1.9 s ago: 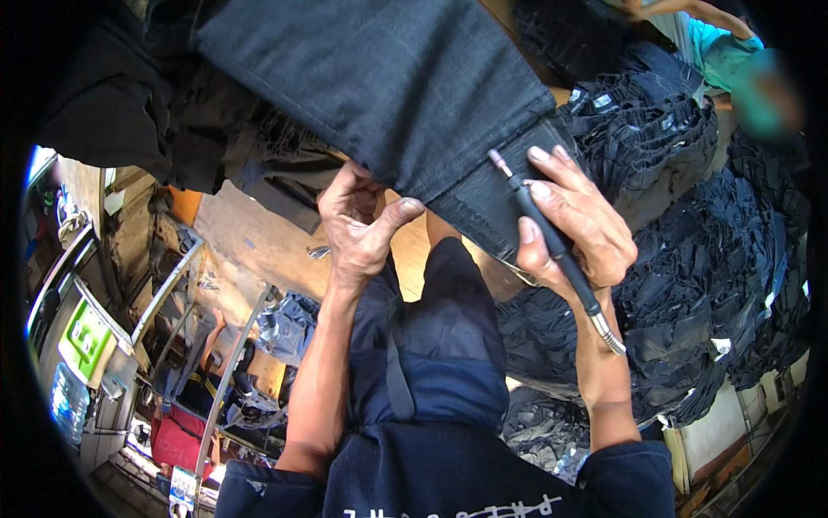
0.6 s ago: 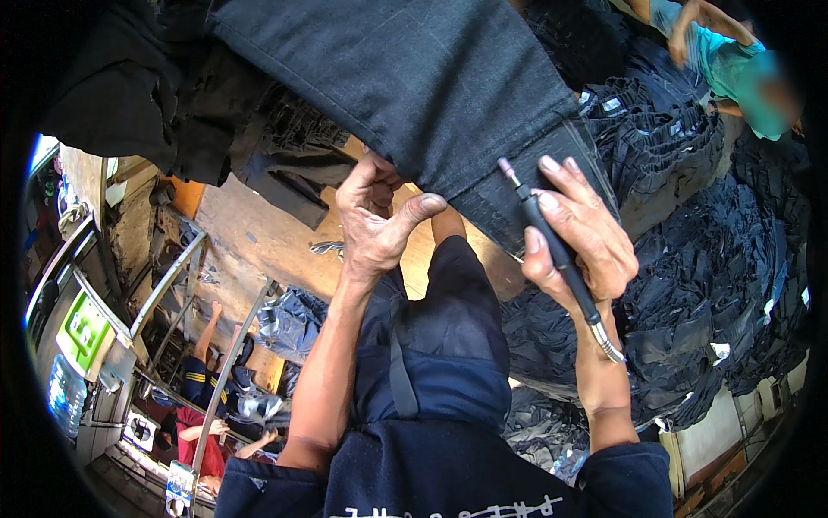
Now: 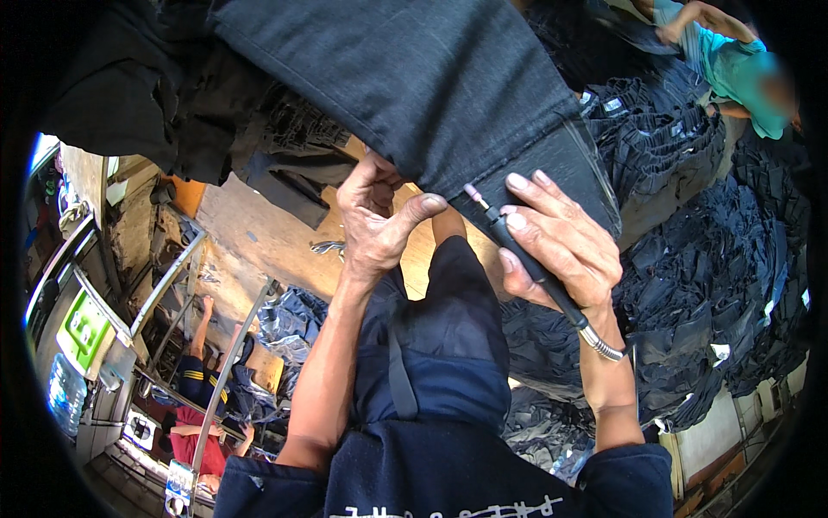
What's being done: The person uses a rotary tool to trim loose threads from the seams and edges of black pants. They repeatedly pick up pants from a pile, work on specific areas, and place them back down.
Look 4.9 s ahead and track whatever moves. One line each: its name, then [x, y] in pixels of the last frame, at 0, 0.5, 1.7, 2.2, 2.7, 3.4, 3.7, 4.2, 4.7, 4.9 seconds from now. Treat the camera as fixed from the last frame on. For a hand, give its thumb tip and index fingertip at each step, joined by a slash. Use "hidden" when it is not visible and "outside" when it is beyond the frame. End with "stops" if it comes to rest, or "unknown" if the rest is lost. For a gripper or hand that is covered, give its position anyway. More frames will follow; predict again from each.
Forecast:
rotary tool with flexible shaft: [537, 269] [628, 185] [623, 254] [632, 354] [640, 404] [462, 349] [484, 374] [451, 383] [547, 343] [635, 263]
black pants: [401, 84] [354, 4] [467, 50] [518, 154] [586, 271] [307, 196] [299, 230] [282, 171] stops
left hand: [443, 201]/[417, 163] [312, 90]/[250, 89] outside [445, 80]/[389, 12] [598, 293]/[590, 281] [314, 259]/[309, 255] [283, 282]/[279, 279] [215, 220]/[195, 207] [309, 265]/[310, 246] [324, 250]/[327, 222]
right hand: [504, 243]/[502, 213] [586, 121]/[618, 109] [616, 260]/[629, 234] [653, 338]/[660, 333] [661, 389]/[667, 388] [445, 325]/[452, 321] [466, 345]/[476, 340] [437, 355]/[442, 350] [553, 319]/[560, 314] [638, 225]/[653, 242]

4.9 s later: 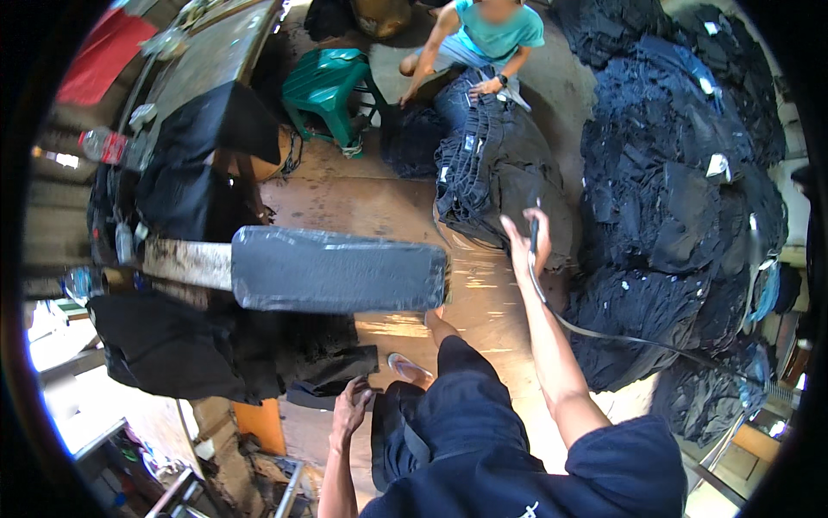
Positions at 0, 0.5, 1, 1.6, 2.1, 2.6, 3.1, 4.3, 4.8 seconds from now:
rotary tool with flexible shaft: [533, 236] [543, 201] [471, 352] [416, 282] [375, 259] [349, 252] [290, 262] stops
black pants with white logo: [505, 168] [511, 184] [499, 257] [371, 250] [343, 259] [365, 267] [360, 254] stops
left hand: [370, 393]/[362, 377] [456, 190]/[448, 158] [435, 223]/[454, 208] [288, 285]/[253, 256] [232, 274]/[205, 257] [279, 263]/[257, 228] [277, 271]/[253, 239] [276, 269]/[245, 240] [276, 269]/[243, 241]
right hand: [506, 219]/[528, 213] [519, 189]/[537, 176] [460, 337]/[470, 324] [381, 268]/[395, 247] [347, 267]/[350, 238] [340, 251]/[338, 233] [283, 261]/[278, 246] stops

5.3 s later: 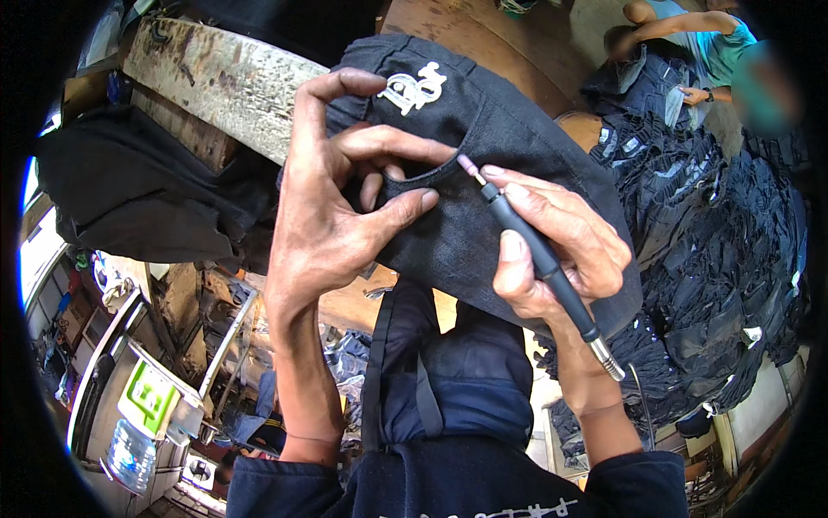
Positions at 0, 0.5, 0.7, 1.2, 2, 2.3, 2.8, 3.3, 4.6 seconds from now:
rotary tool with flexible shaft: [540, 255] [548, 251] [551, 248] [553, 243] [559, 251] [557, 250] [552, 258] [545, 264] [589, 211]
black pants with white logo: [498, 162] [504, 164] [506, 161] [501, 161] [495, 180] [490, 183] [481, 193] [472, 204] [470, 143]
left hand: [434, 197]/[372, 84] [435, 199]/[374, 84] [434, 200]/[377, 86] [424, 205]/[393, 90] [437, 204]/[390, 91] [440, 200]/[393, 80] [441, 197]/[393, 71] [432, 194]/[395, 68] [339, 92]/[265, 37]
right hand: [512, 223]/[514, 182] [519, 213]/[528, 172] [522, 211]/[532, 169] [525, 205]/[534, 163] [521, 209]/[534, 172] [522, 208]/[531, 169] [519, 214]/[521, 176] [516, 221]/[508, 185] [540, 170]/[594, 142]

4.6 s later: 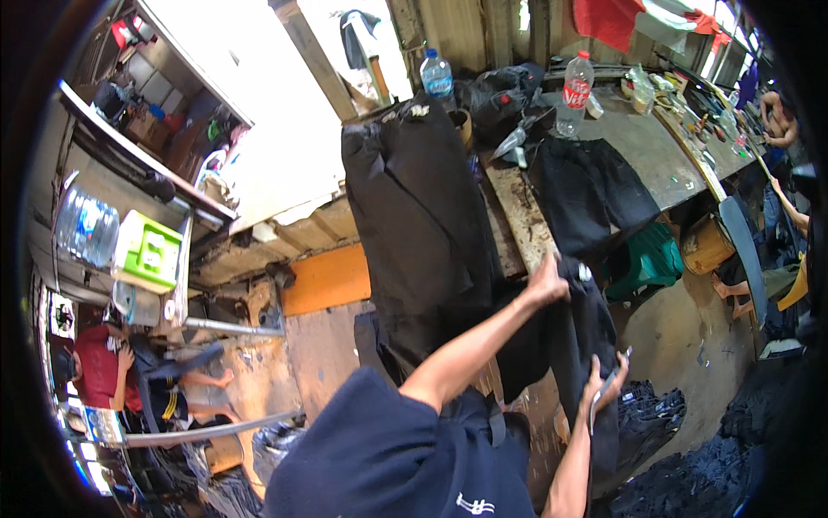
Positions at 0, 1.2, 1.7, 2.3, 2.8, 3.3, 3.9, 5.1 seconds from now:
rotary tool with flexible shaft: [608, 382] [598, 369] [597, 367] [599, 373] [601, 371] [628, 411] [625, 417] [615, 403]
black pants with white logo: [585, 337] [568, 337] [568, 338] [568, 341] [567, 342] [570, 345] [573, 335] [565, 351]
left hand: [567, 295]/[554, 253] [582, 308]/[572, 266] [581, 302]/[571, 267] [578, 302]/[567, 269] [577, 302]/[565, 270] [591, 298]/[581, 283] [585, 341]/[591, 306] [564, 410]/[556, 394]
right hand: [597, 360]/[620, 355] [591, 355]/[595, 342] [589, 354]/[593, 341] [592, 363]/[597, 351] [594, 359]/[599, 348] [627, 391]/[629, 385] [620, 389]/[629, 387] [600, 387]/[613, 378]

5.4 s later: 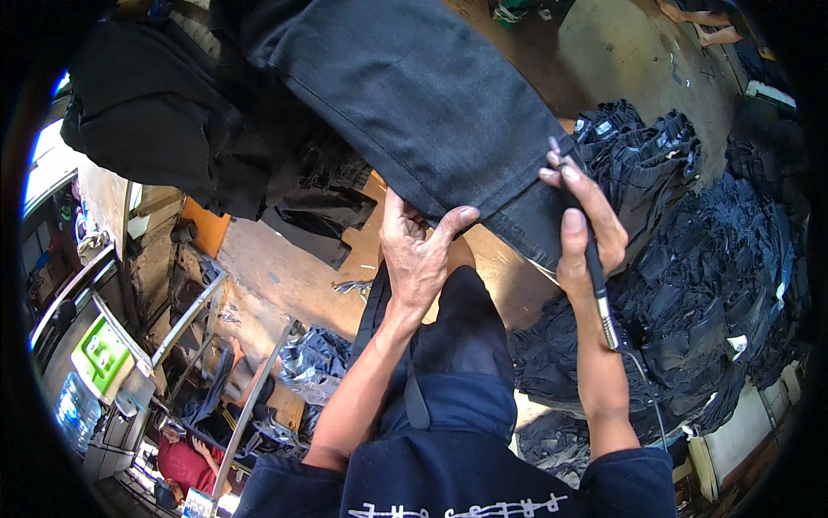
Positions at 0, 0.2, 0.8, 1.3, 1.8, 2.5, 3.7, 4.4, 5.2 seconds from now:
rotary tool with flexible shaft: [589, 246] [581, 210] [550, 275] [539, 279] [546, 275] [561, 263] [551, 270] [566, 258] [565, 259]
black pants with white logo: [420, 104] [421, 109] [428, 130] [433, 136] [433, 136] [433, 138] [436, 141] [435, 127] [434, 131]
left hand: [475, 210]/[433, 168] [467, 208]/[439, 176] [475, 218]/[440, 188] [474, 218]/[440, 185] [474, 219]/[440, 186] [472, 219]/[439, 184] [470, 220]/[435, 186] [451, 208]/[436, 191] [451, 210]/[436, 193]
right hand: [571, 191]/[562, 157] [529, 172]/[558, 141] [526, 259]/[535, 229] [515, 256]/[515, 235] [520, 250]/[523, 229] [540, 234]/[547, 209] [529, 244]/[533, 221] [549, 234]/[551, 208] [548, 234]/[548, 210]

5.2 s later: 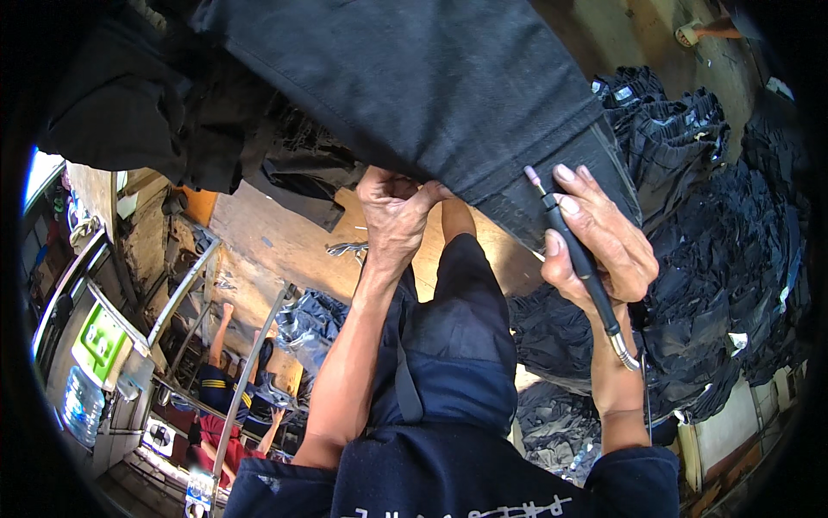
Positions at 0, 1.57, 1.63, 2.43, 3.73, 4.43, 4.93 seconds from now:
rotary tool with flexible shaft: [581, 262] [610, 248] [610, 248] [585, 258] [595, 248] [671, 237] [624, 161]
black pants with white logo: [420, 84] [409, 84] [410, 84] [415, 85] [411, 80] [403, 67] [369, 2]
left hand: [440, 181]/[422, 160] [443, 190]/[416, 170] [443, 192]/[415, 170] [442, 180]/[417, 158] [443, 184]/[420, 155] [441, 182]/[426, 156] [388, 87]/[366, 107]
right hand: [562, 225]/[565, 195] [589, 202]/[608, 172] [589, 205]/[607, 175] [565, 222]/[572, 190] [576, 217]/[587, 180] [681, 194]/[677, 156] [579, 102]/[610, 80]

